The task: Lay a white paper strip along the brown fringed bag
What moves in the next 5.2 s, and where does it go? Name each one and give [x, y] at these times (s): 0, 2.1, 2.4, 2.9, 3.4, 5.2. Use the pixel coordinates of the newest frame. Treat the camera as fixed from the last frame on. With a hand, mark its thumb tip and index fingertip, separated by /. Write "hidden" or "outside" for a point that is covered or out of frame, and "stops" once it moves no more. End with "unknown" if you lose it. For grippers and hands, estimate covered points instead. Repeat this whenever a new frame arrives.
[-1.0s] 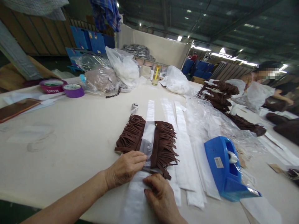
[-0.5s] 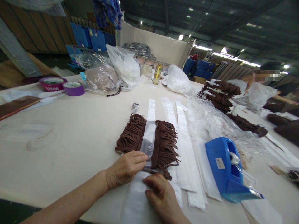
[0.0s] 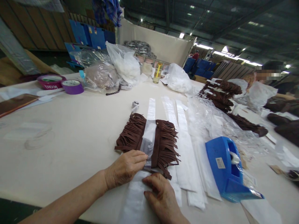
white paper strip: [141, 171] [147, 155] [148, 142] [149, 143] [150, 135] [150, 134]
left hand: [144, 165]/[148, 164] [146, 166]/[151, 165] [143, 155]/[144, 144] [144, 153]/[146, 145] [143, 149]/[151, 141] [142, 147]/[152, 141]

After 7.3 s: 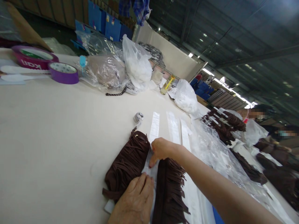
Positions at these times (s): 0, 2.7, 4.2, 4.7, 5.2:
white paper strip: [149, 171] [153, 176] [153, 154] [152, 168] [150, 188]
right hand: [152, 166]/[157, 158] outside [158, 159]/[161, 155] [174, 164]/[179, 158] [150, 221]/[150, 208]

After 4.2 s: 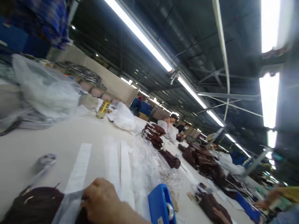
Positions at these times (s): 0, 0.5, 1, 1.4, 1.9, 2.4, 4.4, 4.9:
white paper strip: [68, 208] outside outside outside outside outside outside [70, 223]
brown fringed bag: [54, 210] [54, 210] outside outside outside outside outside [75, 218]
right hand: [80, 210]/[85, 201] [99, 203]/[105, 191] outside outside outside outside unknown

